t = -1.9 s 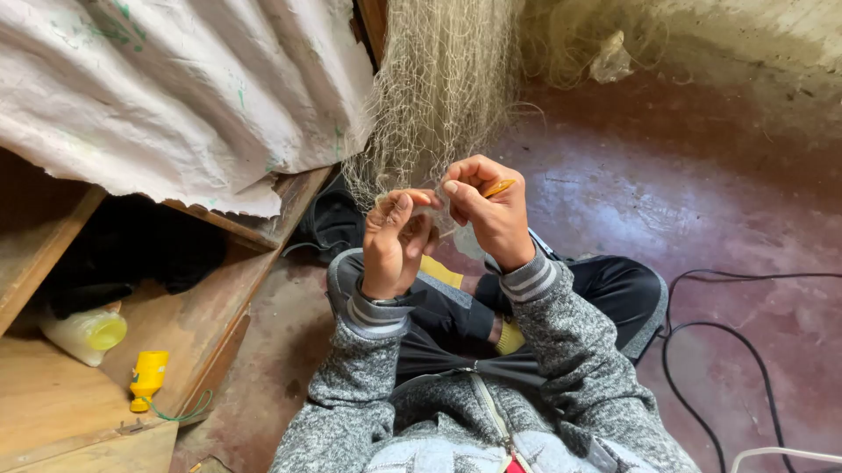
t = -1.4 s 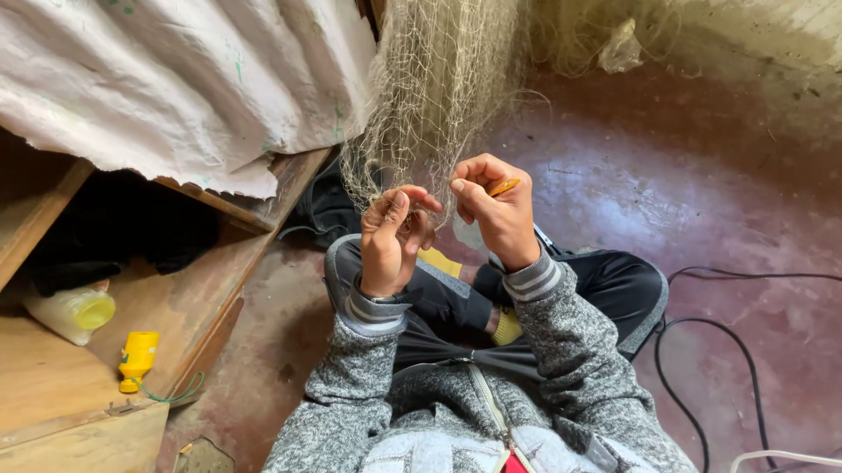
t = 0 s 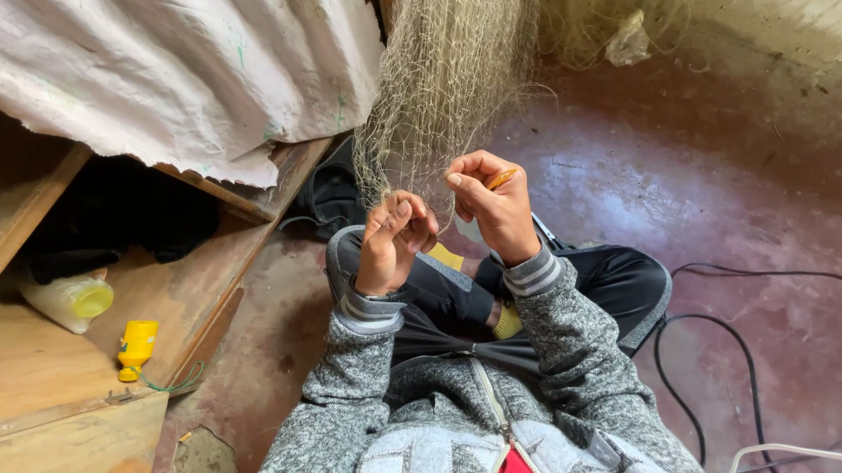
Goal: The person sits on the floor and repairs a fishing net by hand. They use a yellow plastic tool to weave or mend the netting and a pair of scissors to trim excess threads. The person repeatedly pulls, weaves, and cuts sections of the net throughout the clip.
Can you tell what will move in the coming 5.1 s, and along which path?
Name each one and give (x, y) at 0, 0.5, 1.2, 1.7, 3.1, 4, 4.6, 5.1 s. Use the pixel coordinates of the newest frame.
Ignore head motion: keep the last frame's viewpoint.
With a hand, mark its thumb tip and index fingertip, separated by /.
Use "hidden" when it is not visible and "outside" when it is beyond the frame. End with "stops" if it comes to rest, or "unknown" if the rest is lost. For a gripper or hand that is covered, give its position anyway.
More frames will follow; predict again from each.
pale mesh fishing net: (445, 87) (442, 90) (436, 96) (437, 95) (414, 93) (403, 86) (421, 86) (432, 83)
yellow plastic netting needle: (500, 179) (513, 180) (626, 272) (501, 331) (428, 315) (419, 321) (434, 324) (447, 326)
left hand: (407, 202)/(420, 214) (399, 201)/(406, 211) (389, 202)/(398, 211) (392, 206)/(402, 210) (376, 205)/(378, 183) (374, 197)/(379, 204) (406, 206)/(414, 202) (385, 201)/(388, 212)
right hand: (448, 178)/(449, 174) (463, 174)/(461, 167) (572, 248)/(562, 238) (463, 335)/(458, 298) (403, 302)/(414, 298) (393, 307)/(402, 305) (406, 310)/(418, 308) (420, 311)/(430, 309)

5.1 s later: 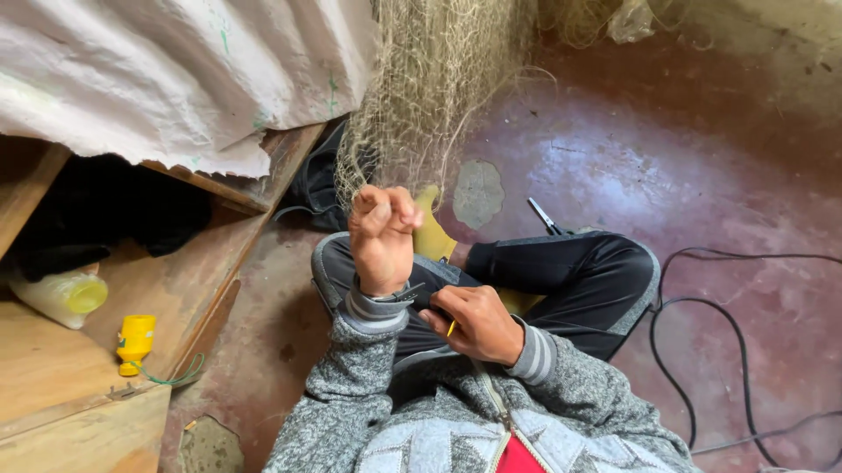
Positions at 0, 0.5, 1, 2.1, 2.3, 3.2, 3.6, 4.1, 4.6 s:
pale mesh fishing net: (434, 81) (433, 86) (427, 89) (412, 95) (411, 97) (413, 94) (417, 97) stops
yellow plastic netting needle: (451, 328) (443, 358) (437, 363) (532, 217) (522, 203) (438, 187) (442, 200) (436, 217) (467, 130)
left hand: (387, 205)/(390, 216) (415, 202)/(420, 199) (410, 212)/(415, 209) (415, 225)/(397, 233) (414, 214)/(396, 224) (424, 209)/(408, 222) (425, 212)/(410, 224) (423, 212)/(411, 222) (420, 212)/(413, 207)
right hand: (424, 314)/(433, 311) (414, 341)/(421, 337) (407, 347)/(415, 344) (500, 223)/(499, 219) (531, 200)/(499, 190) (450, 180)/(439, 184) (450, 194)/(439, 200) (448, 218)/(431, 214) (484, 122)/(479, 107)

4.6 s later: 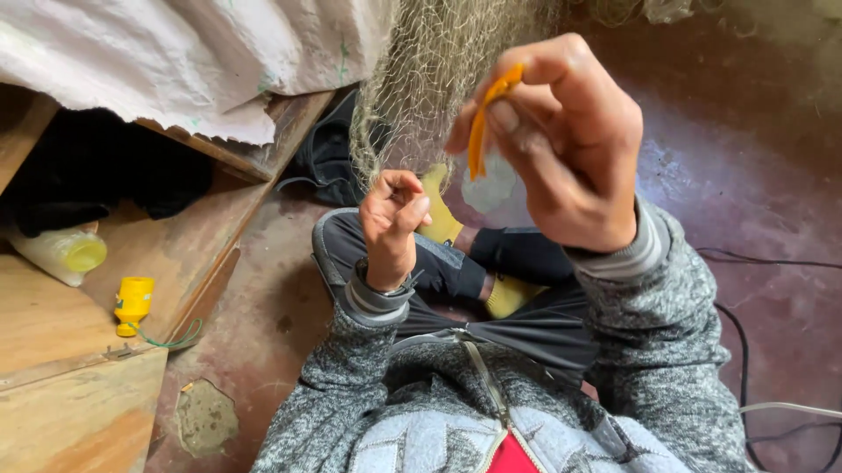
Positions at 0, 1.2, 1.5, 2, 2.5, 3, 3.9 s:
pale mesh fishing net: (434, 66) (435, 72) (436, 69) (440, 69) (421, 75) (435, 86) (435, 76)
yellow plastic netting needle: (482, 116) (534, 225) (745, 205) (603, 142) (542, 60) (424, 265) (342, 265)
left hand: (424, 198)/(418, 192) (426, 188)/(430, 183) (422, 192)/(426, 187) (424, 193)/(430, 191) (418, 197)/(425, 194) (430, 219)/(421, 195) (395, 224)/(400, 193)
right hand: (503, 108)/(498, 89) (529, 225)/(512, 212) (658, 230)/(655, 226) (574, 149)/(555, 150) (514, 67)/(495, 59) (423, 271)/(395, 265) (339, 295)/(342, 278)

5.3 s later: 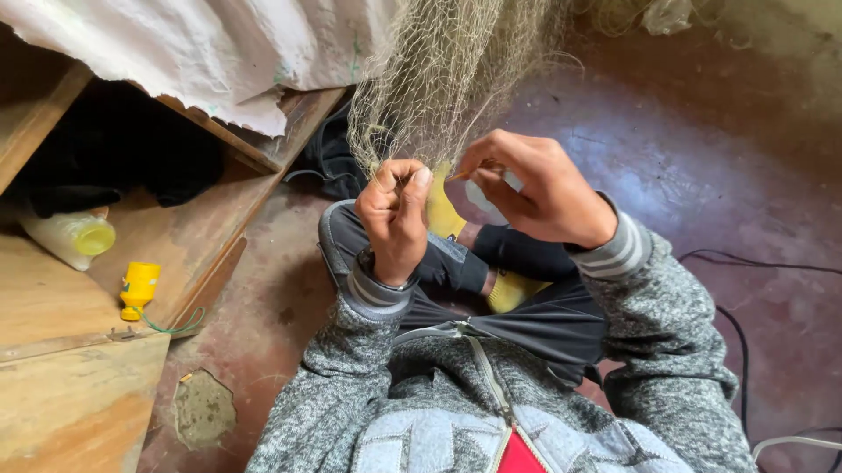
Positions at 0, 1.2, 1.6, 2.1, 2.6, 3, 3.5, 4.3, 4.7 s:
pale mesh fishing net: (445, 71) (450, 75) (452, 75) (453, 74) (447, 75) (438, 79) (431, 84) stops
yellow plastic netting needle: (460, 176) (463, 181) (463, 185) (448, 179) (546, 157) (448, 188) (469, 176) (465, 180) (459, 185)
left hand: (418, 171)/(427, 178) (431, 181)/(437, 183) (432, 184)/(438, 186) (433, 184)/(436, 188) (425, 178)/(431, 186) (415, 185)/(422, 190) (416, 193)/(409, 196) (421, 198)/(413, 204) (425, 199)/(416, 197)
right hand: (476, 168)/(460, 173) (459, 181)/(458, 155) (455, 183)/(459, 150) (456, 177)/(455, 156) (564, 163)/(572, 149) (462, 192)/(450, 191) (452, 174)/(443, 171) (445, 177)/(439, 178) (441, 185)/(435, 173)

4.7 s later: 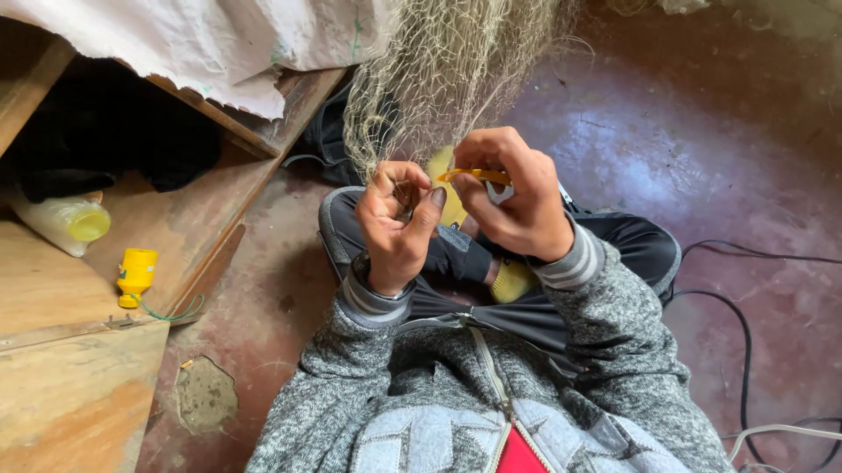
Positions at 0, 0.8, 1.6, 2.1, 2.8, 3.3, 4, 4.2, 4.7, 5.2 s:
pale mesh fishing net: (445, 68) (440, 66) (447, 64) (477, 61) (471, 60) (462, 60) (474, 49) (483, 39) (481, 38) (473, 7)
yellow plastic netting needle: (476, 175) (568, 220) (520, 304) (453, 316) (465, 180) (501, 200) (484, 214) (514, 217) (535, 292) (558, 373)
black-handled scissors: (567, 197) (567, 197) (567, 197) (567, 197) (567, 197) (567, 197) (567, 197) (567, 197) (567, 197) (551, 178)
left hand: (438, 188)/(427, 186) (427, 187)/(417, 185) (426, 189)/(416, 187) (453, 181)/(459, 184) (410, 169)/(437, 174) (386, 167)/(408, 177) (377, 155)/(396, 167) (380, 155)/(393, 175) (394, 167)/(406, 173) (388, 136)/(400, 133)
right hand: (456, 175)/(451, 162) (534, 222)/(531, 214) (510, 312)/(495, 319) (469, 319)/(439, 318) (454, 202)/(440, 179) (484, 216)/(480, 213) (471, 227)/(466, 223) (511, 231)/(553, 186) (555, 425)/(555, 425) (546, 185)/(563, 180)

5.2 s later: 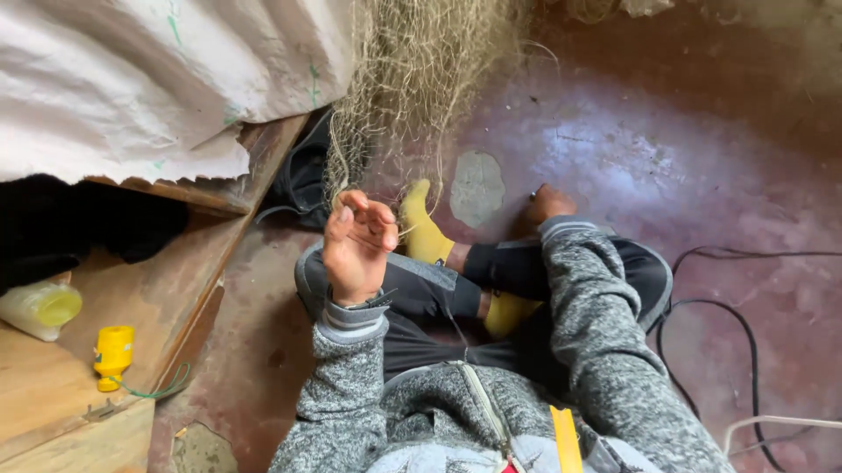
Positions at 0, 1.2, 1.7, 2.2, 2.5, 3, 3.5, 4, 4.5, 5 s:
pale mesh fishing net: (418, 71) (377, 44) (367, 63) (368, 64) (368, 62) (371, 55) (397, 66) (439, 115) (435, 189) (452, 257)
black-handled scissors: (533, 196) (511, 240) (438, 182) (394, 159) (392, 155) (409, 162) (445, 160) (504, 233) (516, 257) (578, 285)
left hand: (347, 211)/(360, 205) (286, 160)/(314, 149) (306, 159)/(334, 154) (308, 157)/(332, 153) (314, 158)/(338, 154) (311, 158)/(336, 153) (363, 161)/(366, 156) (401, 210)/(407, 199) (426, 242)/(431, 234) (420, 276)/(422, 264)
right hand: (528, 206)/(545, 198) (527, 245)/(510, 231) (428, 207)/(425, 168) (392, 173)/(380, 145) (394, 170)/(380, 145) (410, 183)/(398, 151) (429, 186)/(422, 162) (480, 279)/(482, 236) (492, 316)/(498, 268) (564, 399)/(548, 320)

